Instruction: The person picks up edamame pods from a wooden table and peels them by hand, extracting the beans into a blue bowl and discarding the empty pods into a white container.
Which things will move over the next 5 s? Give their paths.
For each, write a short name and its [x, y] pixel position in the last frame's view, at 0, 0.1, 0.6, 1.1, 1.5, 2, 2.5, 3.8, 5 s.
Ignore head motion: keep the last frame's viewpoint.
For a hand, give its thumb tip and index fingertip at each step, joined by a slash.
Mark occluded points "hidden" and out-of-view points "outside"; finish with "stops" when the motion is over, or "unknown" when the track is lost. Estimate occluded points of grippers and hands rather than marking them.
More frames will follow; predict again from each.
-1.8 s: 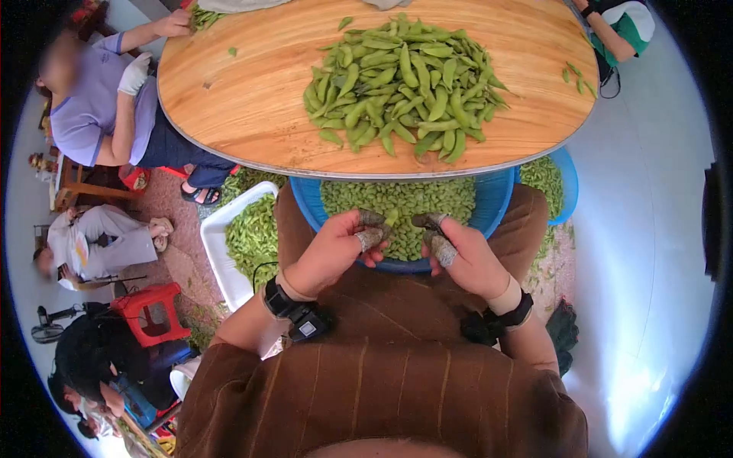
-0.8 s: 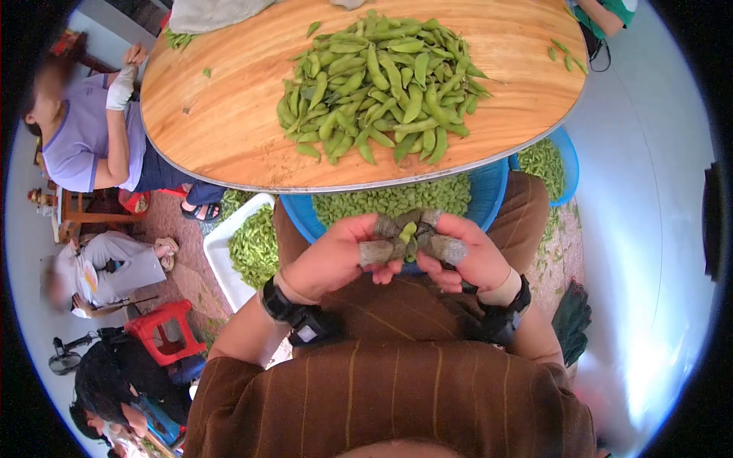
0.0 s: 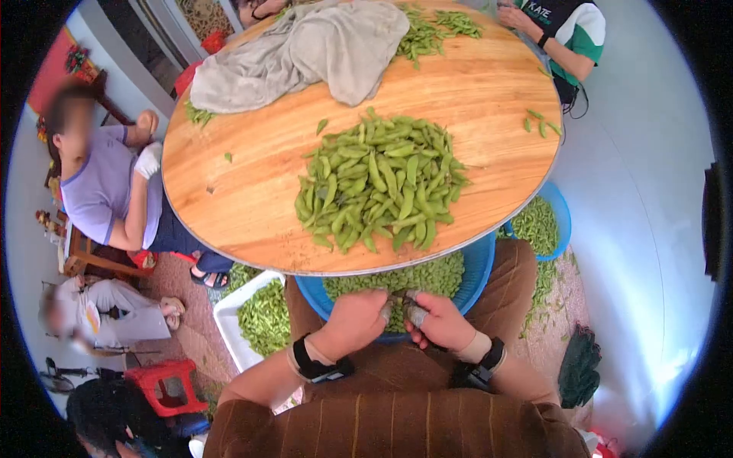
small black cutter: [409, 302] [412, 301] [427, 321] [425, 327] [446, 283] [430, 281] [425, 290] [406, 261] [419, 298]
green edamame pod: [403, 298] [402, 297] [401, 293] [391, 291] [393, 284] [406, 298] [408, 311] hidden hidden
left hand: [382, 310]/[379, 303] [388, 310]/[382, 303] [383, 308]/[383, 301] [376, 277]/[388, 278] [390, 300]/[399, 297] [393, 313]/[398, 315] [393, 323]/[400, 323] [284, 316]/[278, 302] [387, 313]/[389, 302]
right hand: [410, 311]/[401, 313] [413, 306]/[404, 307] [414, 302]/[405, 303] [411, 307]/[402, 309] [436, 297]/[442, 286] [427, 296]/[433, 286] [414, 308]/[426, 305] [408, 271]/[406, 252] [414, 310]/[401, 298]

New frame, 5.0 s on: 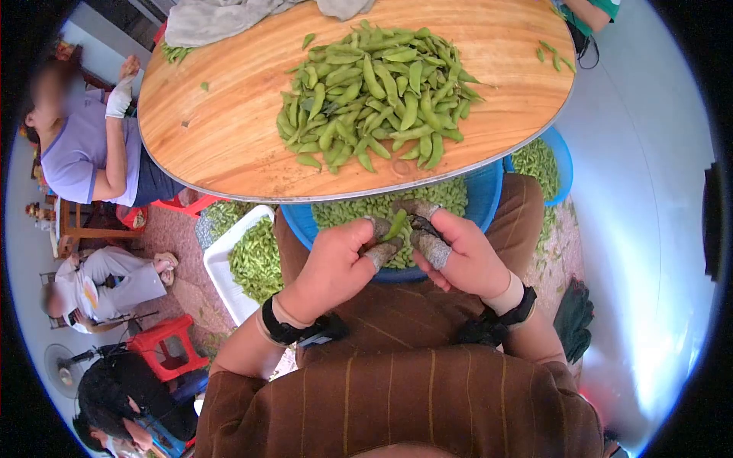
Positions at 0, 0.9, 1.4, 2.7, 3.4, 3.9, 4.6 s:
small black cutter: [425, 227] [410, 239] [425, 263] [416, 231] [434, 208] [444, 235] [426, 234]
green edamame pod: [396, 224] [390, 235] [383, 227] [394, 245] [407, 217] [418, 212] [403, 247]
left hand: [386, 245]/[388, 232] [376, 250]/[385, 240] [355, 246]/[355, 234] [378, 247]/[383, 249] [380, 221]/[387, 234] [391, 235]/[397, 240] [388, 251]/[394, 251]
right hand: [419, 242]/[403, 227] [410, 241]/[385, 230] [405, 234]/[387, 223] [410, 249]/[408, 250] [420, 215]/[422, 219] [437, 205]/[435, 212] [415, 246]/[424, 238]

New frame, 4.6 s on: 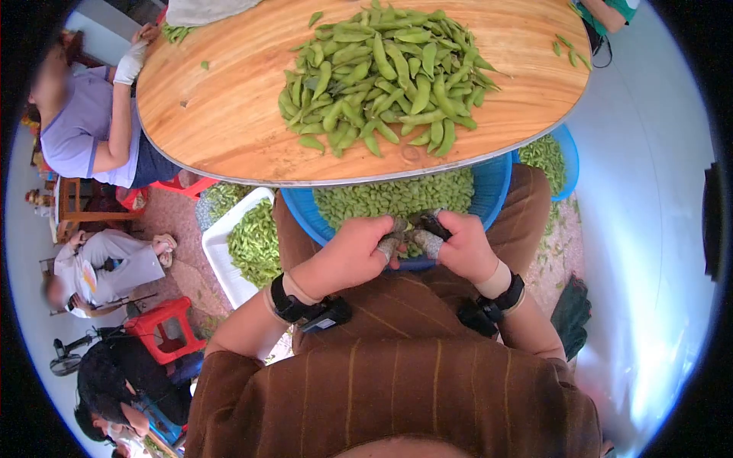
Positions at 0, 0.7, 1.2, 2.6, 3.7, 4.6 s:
small black cutter: [432, 224] [431, 216] [430, 211] [441, 208] [433, 230] [419, 219]
green edamame pod: [408, 237] [371, 219] hidden hidden hidden hidden
green edamame pod: hidden hidden hidden [409, 200] [393, 231] [393, 223]
left hand: [391, 240]/[397, 240] [383, 231]/[389, 230] [415, 208]/[425, 209] [406, 229]/[422, 217] [380, 209]/[402, 228] [383, 238]/[385, 238]
right hand: [420, 236]/[430, 228] [441, 157]/[434, 134] [417, 230]/[425, 227] [440, 234]/[426, 212] [433, 234]/[413, 226] [414, 229]/[424, 216]

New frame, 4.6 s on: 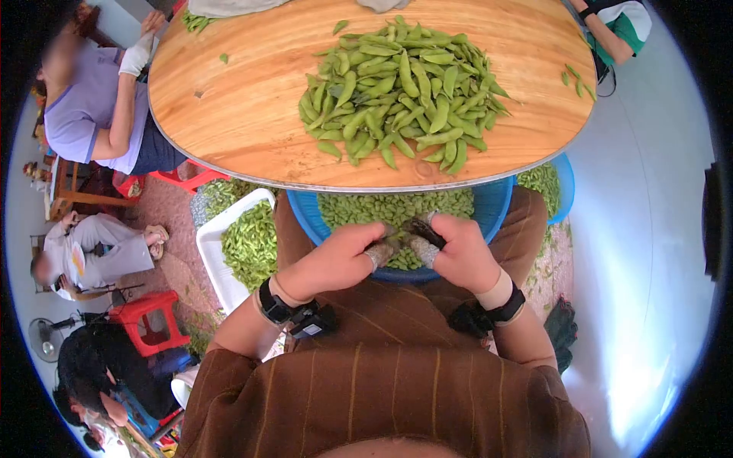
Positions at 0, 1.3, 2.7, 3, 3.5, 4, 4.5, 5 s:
small black cutter: [425, 232] [420, 230] [422, 227] [432, 225] [457, 135] [483, 179] [490, 181] [458, 214]
green edamame pod: [400, 235] [399, 220] [397, 229] [343, 234] hidden hidden hidden hidden
green edamame pod: hidden hidden hidden hidden hidden [453, 149] [450, 176] [430, 201]
left hand: [389, 249]/[390, 249] [383, 240]/[380, 234] [395, 228]/[387, 248] [347, 240]/[341, 241] [315, 247]/[313, 226] [422, 151]/[415, 148] [421, 212]/[432, 210] [416, 225]/[424, 213]
right hand: [420, 242]/[430, 231] [416, 250]/[406, 234] [416, 238]/[428, 228] [437, 240]/[439, 224] [449, 149]/[453, 123] [471, 189]/[478, 167] [465, 190]/[470, 178] [449, 235]/[443, 211]

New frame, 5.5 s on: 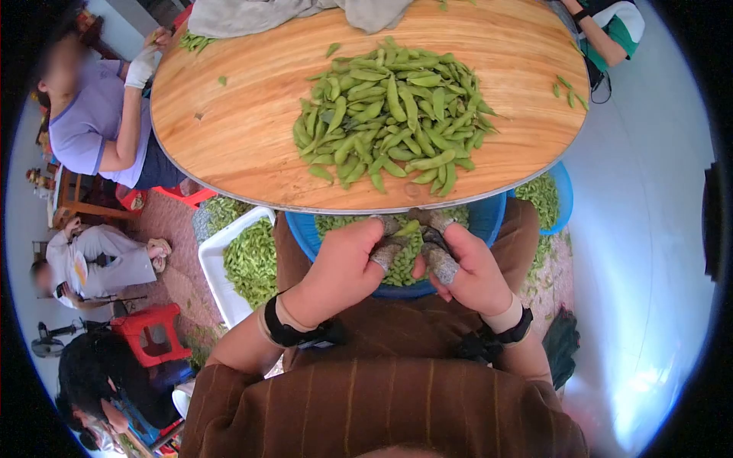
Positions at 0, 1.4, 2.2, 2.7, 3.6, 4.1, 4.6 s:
small black cutter: [434, 238] [412, 260] [433, 249] [468, 159] [465, 213] [453, 233] [433, 249]
green edamame pod: [408, 230] [393, 271] [396, 268] hidden hidden hidden hidden
green edamame pod: hidden hidden hidden hidden [428, 193] [427, 220] [416, 240]
left hand: [381, 245]/[392, 231] [382, 283]/[387, 283] [377, 288]/[378, 286] [293, 261]/[284, 248] [419, 222]/[422, 217] [414, 242]/[425, 232] [402, 254]/[395, 245]
right hand: [431, 261]/[418, 245] [404, 276]/[416, 260] [416, 260]/[428, 243] [455, 168]/[462, 152] [450, 229]/[447, 194] [447, 250]/[431, 228] [435, 258]/[417, 249]

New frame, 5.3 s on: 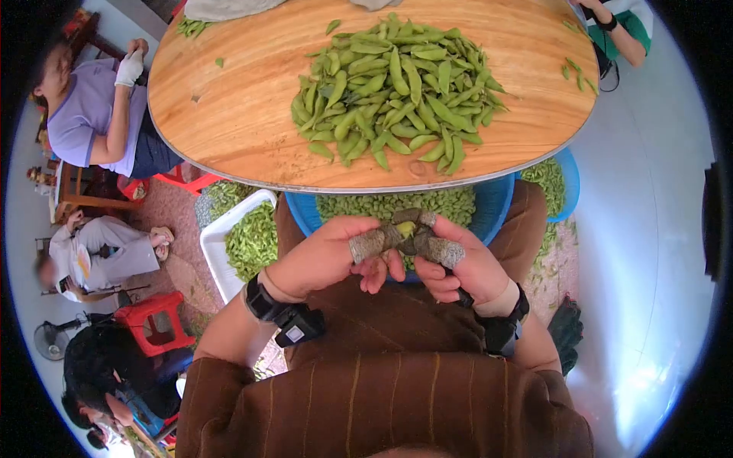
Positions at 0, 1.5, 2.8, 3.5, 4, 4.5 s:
small black cutter: [441, 266] [413, 230] [466, 217] [499, 140] [505, 170] [468, 205]
green edamame pod: [405, 230] [388, 219] [339, 214] hidden hidden hidden
green edamame pod: hidden hidden hidden hidden [463, 184] [448, 194]
left hand: [392, 244]/[393, 255] [378, 237]/[382, 241] [338, 233]/[340, 218] [414, 212]/[431, 182] [436, 209]/[438, 192] [428, 221]/[437, 212]
right hand: [426, 240]/[404, 231] [412, 255]/[410, 232] [459, 229]/[463, 206] [475, 152]/[479, 148] [484, 169]/[475, 162] [464, 226]/[448, 186]

